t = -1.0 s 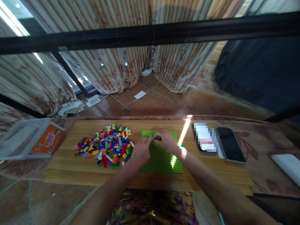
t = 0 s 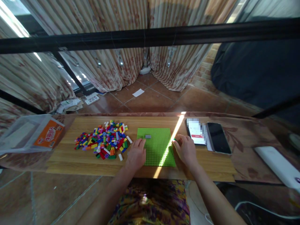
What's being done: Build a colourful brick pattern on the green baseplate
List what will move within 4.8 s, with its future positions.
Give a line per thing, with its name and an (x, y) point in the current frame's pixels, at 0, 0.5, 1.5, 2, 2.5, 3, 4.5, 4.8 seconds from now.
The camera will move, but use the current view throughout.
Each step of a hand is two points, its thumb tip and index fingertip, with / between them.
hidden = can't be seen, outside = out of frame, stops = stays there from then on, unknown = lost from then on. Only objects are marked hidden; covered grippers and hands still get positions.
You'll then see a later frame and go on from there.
dark green brick: (174, 141) (162, 138) (176, 143) (170, 147) (179, 146) stops
lime green brick: hidden hidden hidden hidden hidden hidden (138, 152) (148, 150)
left hand: (143, 149)/(145, 140) (147, 140)/(150, 137) (118, 166)/(120, 159) (106, 169)/(105, 160) (107, 160)/(109, 155) (107, 162)/(110, 156) (137, 152)/(136, 160) (146, 146)/(144, 156)
right hand: (174, 140)/(176, 137) (163, 140)/(160, 137) (175, 146)/(176, 143) (165, 151)/(166, 147) (132, 163)/(130, 161) (113, 158)/(111, 154) (138, 155)/(134, 151) (151, 151)/(148, 148)

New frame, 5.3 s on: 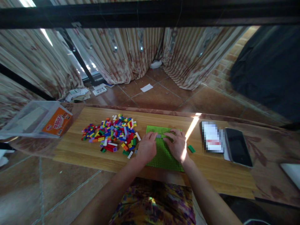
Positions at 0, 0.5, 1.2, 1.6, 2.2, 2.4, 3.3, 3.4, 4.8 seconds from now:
dark green brick: (191, 149) (191, 149) (192, 148) (192, 148) (169, 136) (167, 138) (172, 137) (171, 138) (167, 138)
right hand: (165, 137)/(164, 134) (165, 137)/(163, 134) (176, 136)/(176, 131) (192, 148)/(190, 145) (169, 139)/(167, 136) (166, 140)/(166, 136) (172, 141)/(172, 136) (171, 141)/(171, 136) (167, 142)/(167, 140)

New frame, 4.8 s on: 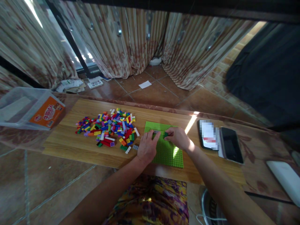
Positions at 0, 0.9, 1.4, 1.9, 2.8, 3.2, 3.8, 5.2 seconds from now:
grey brick: (135, 148) (135, 148) (135, 148) (135, 148) (135, 148) (134, 147) (156, 139) (156, 137)
left hand: (152, 143)/(159, 133) (161, 145)/(167, 136) (161, 144)/(167, 136) (159, 146)/(167, 136) (129, 152)/(131, 139) (127, 151)/(130, 140) (150, 147)/(151, 136) (152, 141)/(153, 129)
right hand: (166, 138)/(166, 137) (169, 138)/(165, 132) (164, 133)/(167, 134) (165, 130)/(168, 133) (163, 138)/(161, 134) (136, 151)/(136, 149) (156, 142)/(159, 143) (162, 145)/(160, 141)

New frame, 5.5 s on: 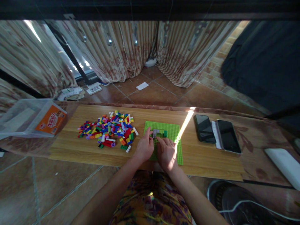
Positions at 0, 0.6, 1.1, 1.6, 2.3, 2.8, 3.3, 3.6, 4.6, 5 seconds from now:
left hand: (151, 140)/(151, 127) (151, 140)/(152, 128) (151, 140)/(153, 128) (150, 140)/(152, 128) (148, 136)/(150, 126) (154, 129)/(148, 117) (154, 131)/(149, 118) (154, 131)/(149, 119) (156, 133)/(151, 121) (156, 135)/(151, 122)
right hand: (158, 143)/(156, 139) (158, 141)/(155, 136) (156, 142)/(154, 135) (155, 142)/(154, 136) (160, 144)/(154, 134) (175, 146)/(169, 139) (159, 143)/(154, 136) (158, 143)/(154, 137) (168, 140)/(168, 132) (164, 136)/(166, 130)

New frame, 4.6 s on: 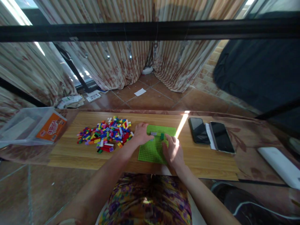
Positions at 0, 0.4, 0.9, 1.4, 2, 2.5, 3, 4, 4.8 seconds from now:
green baseplate: (158, 144) (158, 144) (158, 144) (158, 144) (158, 144) (158, 144) (158, 144) (158, 144) (156, 152)
grey brick: (154, 134) (154, 134) (154, 134) hidden hidden hidden hidden hidden (151, 141)
dark green brick: (162, 136) (162, 136) (162, 136) (163, 136) (162, 136) (162, 136) (162, 136) (161, 136) (161, 144)
lime green brick: (158, 134) (158, 134) (158, 134) hidden hidden hidden hidden hidden (157, 142)
left hand: (153, 137)/(148, 125) (153, 139)/(148, 127) (153, 138)/(149, 126) (162, 146)/(160, 134) (162, 147)/(159, 135) (162, 147)/(160, 135) (161, 147)/(159, 135) (161, 147)/(157, 132) (149, 160)/(152, 149)
right hand: (164, 143)/(165, 135) (161, 139)/(163, 133) (160, 139)/(162, 133) (161, 139)/(162, 134) (161, 138)/(162, 137) (161, 138)/(161, 136) (160, 137)/(161, 136) (161, 139)/(161, 135) (159, 149)/(159, 140)

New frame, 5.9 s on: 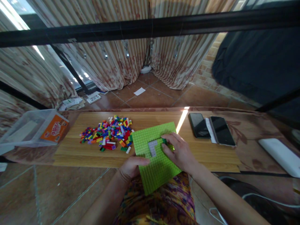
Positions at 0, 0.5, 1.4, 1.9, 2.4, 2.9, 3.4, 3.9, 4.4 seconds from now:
green baseplate: (158, 154) (157, 156) (162, 152) (166, 145) (166, 140) (165, 137) (161, 134) stops
grey brick: (153, 143) (151, 145) (155, 146) (168, 156) hidden hidden hidden hidden hidden
grey brick: (153, 151) (151, 154) (157, 153) (172, 157) hidden hidden hidden hidden hidden
dark green brick: (165, 141) (165, 143) (167, 141) (163, 144) (165, 143) (164, 137) (164, 133) (164, 130) (169, 135)
lime green brick: (159, 141) (159, 143) (161, 142) (165, 150) hidden hidden hidden hidden hidden
left hand: (149, 162)/(156, 145) (146, 154)/(152, 145) (145, 152)/(154, 147) (159, 153)/(161, 148) (166, 154)/(166, 157) (165, 151)/(164, 153) (161, 146)/(159, 142) (159, 144)/(156, 139) (158, 144)/(156, 139)
right hand: (164, 145)/(161, 139) (163, 147)/(161, 140) (165, 145)/(161, 138) (168, 145)/(162, 140) (164, 146)/(163, 136) (164, 141)/(162, 133) (157, 137)/(155, 134) (168, 129)/(163, 129) (165, 136)/(165, 133)

